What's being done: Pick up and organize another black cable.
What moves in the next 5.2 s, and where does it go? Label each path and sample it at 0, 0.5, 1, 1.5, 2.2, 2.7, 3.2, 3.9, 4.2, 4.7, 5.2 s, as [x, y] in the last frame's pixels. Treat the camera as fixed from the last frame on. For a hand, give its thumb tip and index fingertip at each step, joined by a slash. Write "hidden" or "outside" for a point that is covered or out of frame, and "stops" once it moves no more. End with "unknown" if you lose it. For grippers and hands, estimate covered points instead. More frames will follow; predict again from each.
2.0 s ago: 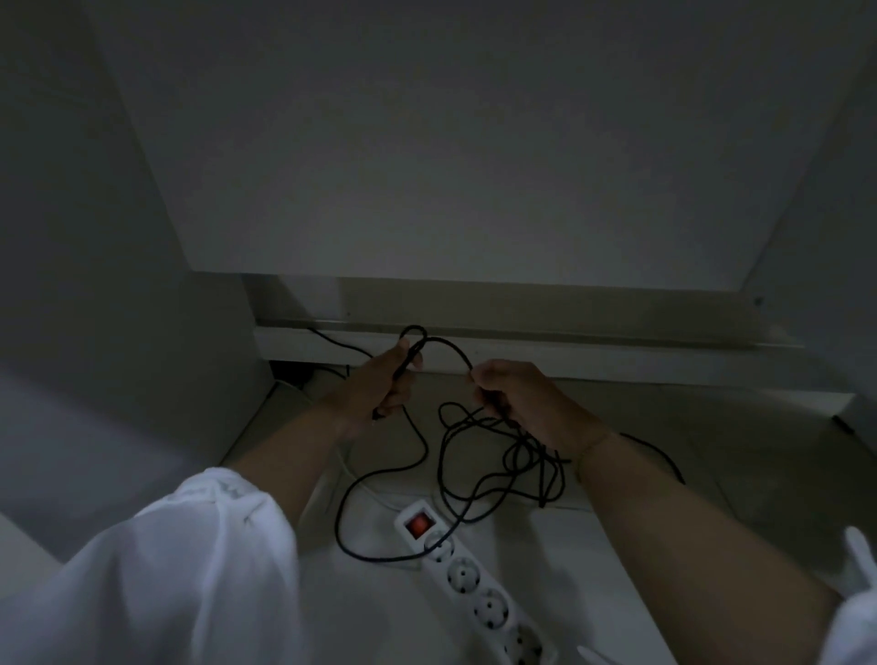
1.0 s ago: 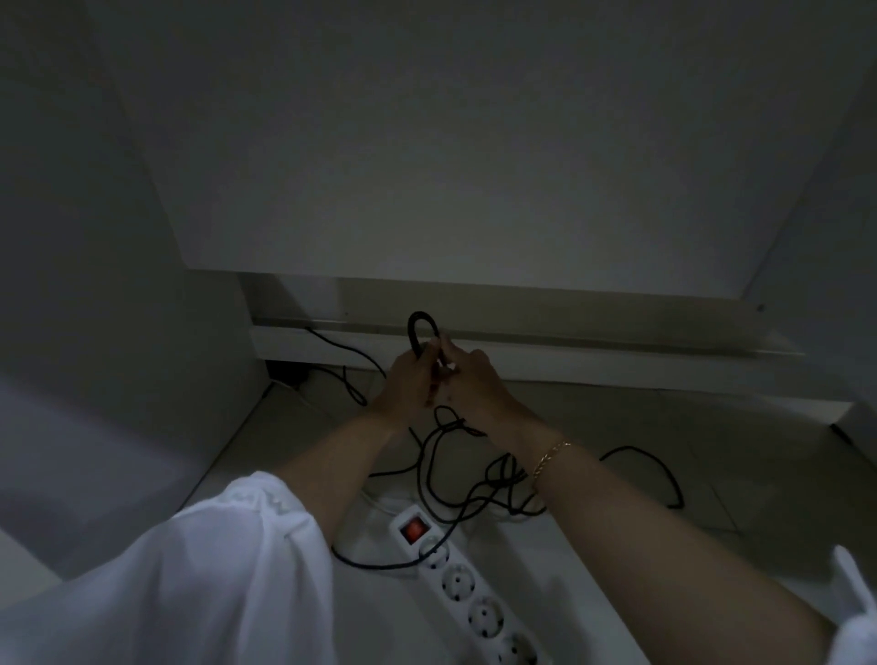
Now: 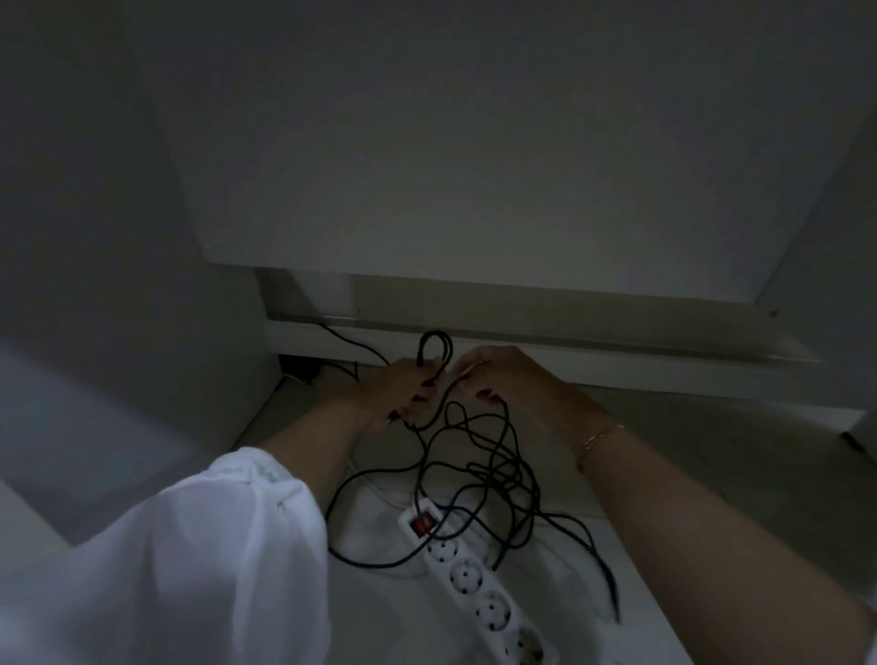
black cable: [441, 400] [444, 393] [447, 372] [429, 377] [462, 397] [450, 380] [440, 416] [483, 399] [487, 377] [495, 384] [496, 380]
left hand: [440, 358]/[435, 381] [467, 365]/[442, 377] [469, 386]/[444, 402] [432, 325]/[426, 357] [497, 353]/[490, 377] [459, 339]/[469, 361] [486, 365]/[481, 386] [515, 331]/[524, 381] [495, 333]/[511, 371] [517, 348]/[509, 392] [527, 360]/[508, 383]
right hand: [458, 387]/[455, 379] [471, 354]/[474, 349] [478, 334]/[473, 340] [497, 393]/[493, 394] [472, 371]/[470, 402] [460, 374]/[474, 384] [477, 338]/[486, 348] [522, 332]/[529, 351] [503, 347]/[501, 351] [521, 359]/[507, 348] [521, 353]/[528, 346]

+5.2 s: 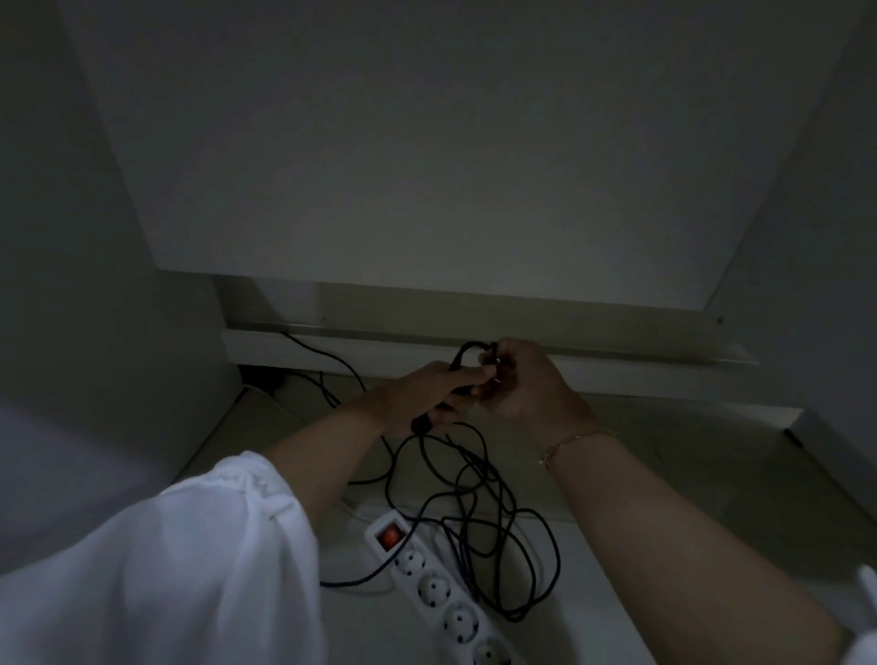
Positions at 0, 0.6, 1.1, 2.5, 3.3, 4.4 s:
black cable: [459, 389] [402, 407] [406, 405] [452, 396] [420, 339] [444, 366]
left hand: [489, 368]/[470, 392] [440, 339]/[421, 361] [441, 350]/[427, 376] [473, 350]/[469, 393] [448, 326]/[434, 359] [461, 375]/[453, 389]
right hand: [484, 362]/[490, 355] [416, 414]/[423, 428] [437, 409]/[443, 408] [474, 344]/[513, 354] [445, 353]/[441, 382] [446, 413]/[452, 415]

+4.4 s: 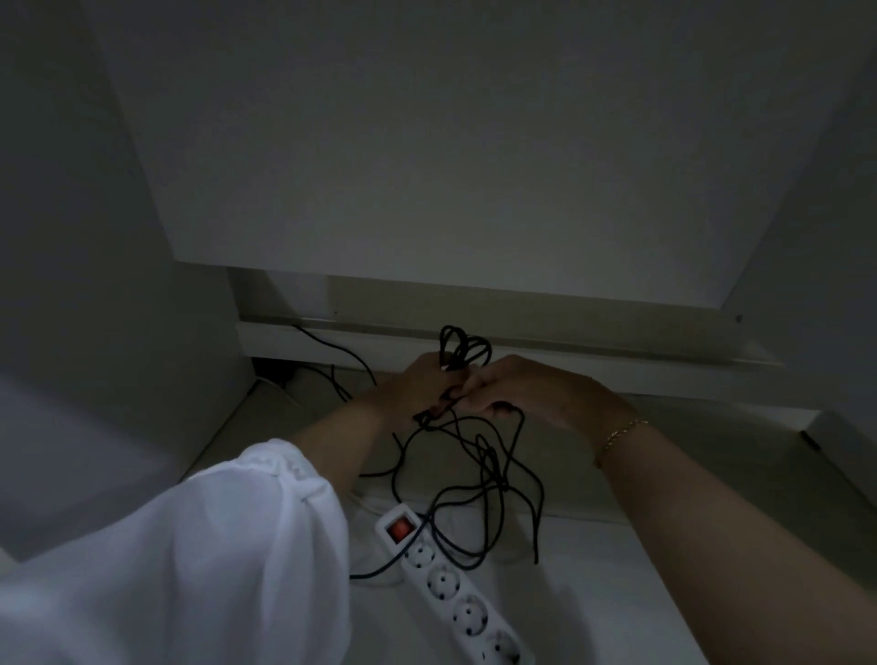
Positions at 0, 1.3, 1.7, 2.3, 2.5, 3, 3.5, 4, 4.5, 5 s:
black cable: [456, 361] [447, 389] [439, 348] [452, 377] [446, 351] [424, 332] [440, 337] [439, 381] [422, 372] [428, 358]
left hand: [473, 370]/[465, 385] [484, 376]/[481, 378] [464, 353]/[458, 360] [468, 401]/[471, 389] [455, 362]/[462, 365] [442, 321]/[445, 349] [473, 334]/[463, 363] [456, 330]/[456, 356] [425, 323]/[430, 332] [434, 374]/[431, 381]
right hand: [458, 408]/[464, 409] [474, 362]/[506, 342] [499, 372]/[499, 386] [479, 338]/[486, 352] [477, 323]/[481, 338] [473, 347]/[473, 378] [445, 368]/[451, 367] [446, 351]/[455, 376] [438, 365]/[461, 385] [439, 398]/[445, 401]

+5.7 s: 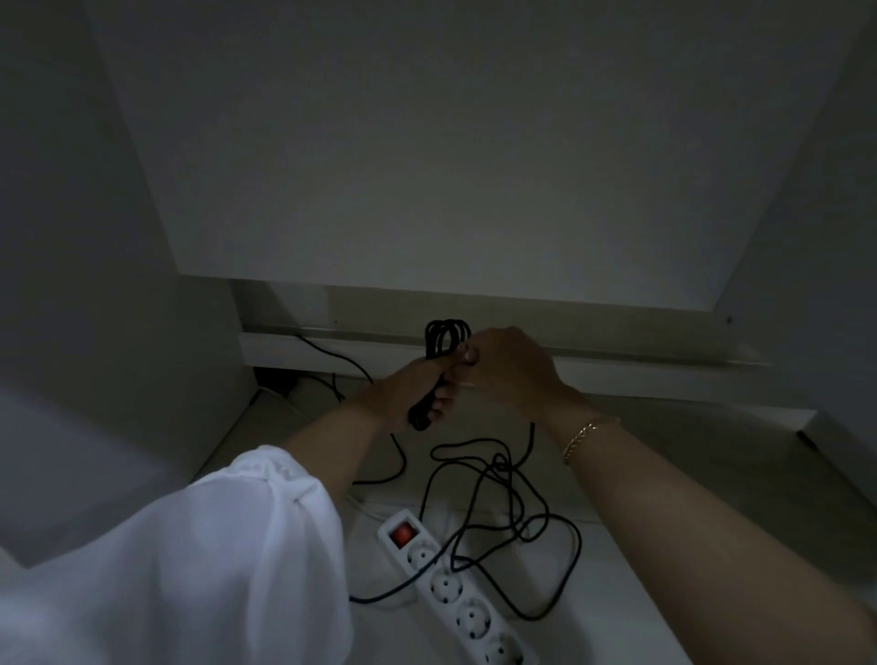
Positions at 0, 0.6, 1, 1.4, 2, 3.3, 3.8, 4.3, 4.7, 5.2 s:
black cable: [434, 391] [445, 382] [422, 360] [436, 349] [420, 371] [437, 415] [438, 396] [439, 390] [417, 384] [435, 385]
left hand: [464, 346]/[454, 377] [468, 355]/[456, 393] [419, 319]/[433, 356] [471, 346]/[454, 378] [421, 326]/[429, 346] [465, 375]/[458, 401] [461, 360]/[462, 391] [472, 355]/[468, 376] [437, 350]/[435, 378] [459, 343]/[459, 382]
right hand: [447, 370]/[465, 371] [471, 336]/[478, 344] [461, 357]/[459, 379] [440, 384]/[449, 397] [433, 380]/[446, 411] [444, 417]/[455, 390] [458, 344]/[478, 343] [465, 326]/[497, 342] [438, 347]/[442, 378] [463, 343]/[460, 362]

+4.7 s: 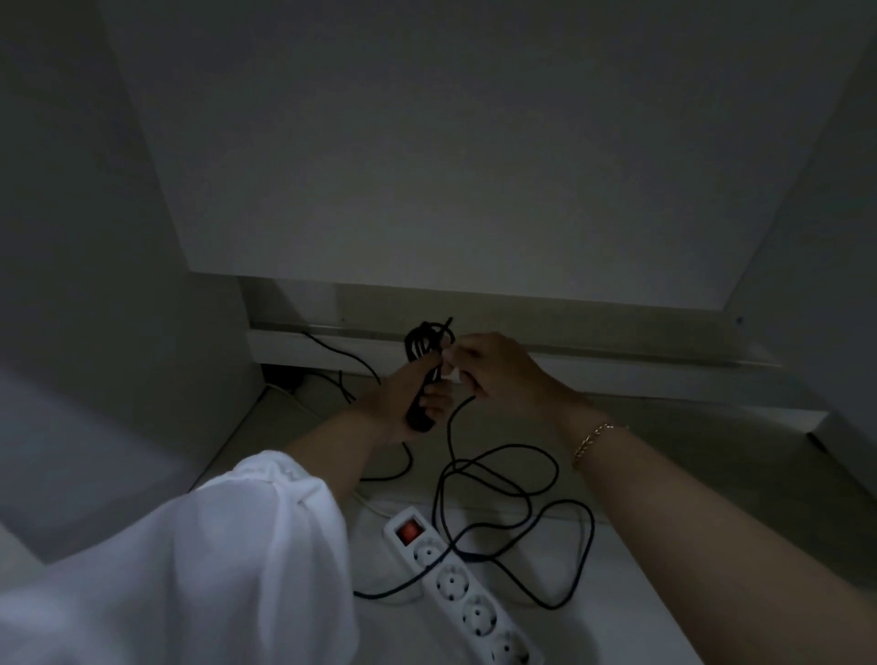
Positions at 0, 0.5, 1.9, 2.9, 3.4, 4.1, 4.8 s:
black cable: [425, 381] [444, 383] [408, 367] [448, 391] [443, 401] [461, 396] [432, 380]
left hand: [445, 348]/[444, 375] [467, 341]/[468, 380] [426, 334]/[424, 348] [476, 373]/[464, 387] [470, 378]/[475, 386] [486, 354]/[482, 393] [455, 332]/[450, 368]
right hand: [446, 345]/[450, 376] [471, 341]/[468, 360] [432, 403]/[449, 417] [456, 399]/[480, 385] [485, 378]/[499, 368] [481, 321]/[493, 338] [458, 351]/[453, 363]

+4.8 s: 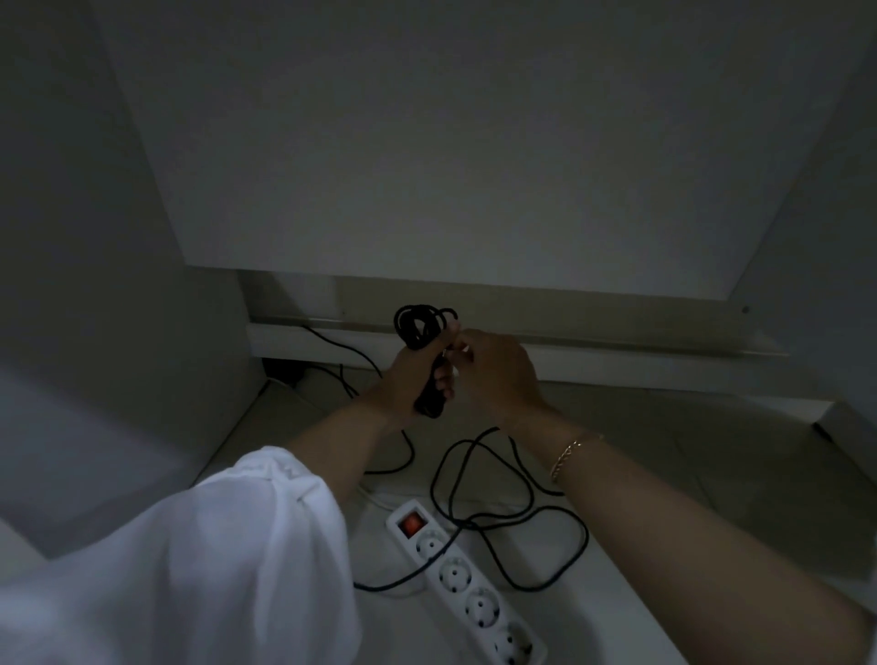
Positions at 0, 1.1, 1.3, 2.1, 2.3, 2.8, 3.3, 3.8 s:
black cable: [432, 372] [411, 381] [429, 382] [411, 370] [414, 366] [424, 383] [436, 386] [435, 371]
left hand: [454, 323]/[449, 359] [444, 358]/[429, 380] [458, 336]/[466, 374] [430, 339]/[430, 351] [427, 329]/[428, 345] [458, 352]/[447, 374] [471, 349]/[473, 374] [453, 321]/[468, 349]
right hand: [457, 342]/[452, 354] [454, 392]/[460, 396] [448, 371]/[456, 372] [457, 353]/[487, 392] [448, 364]/[479, 406] [477, 350]/[475, 378] [466, 358]/[469, 376] [477, 331]/[470, 344]

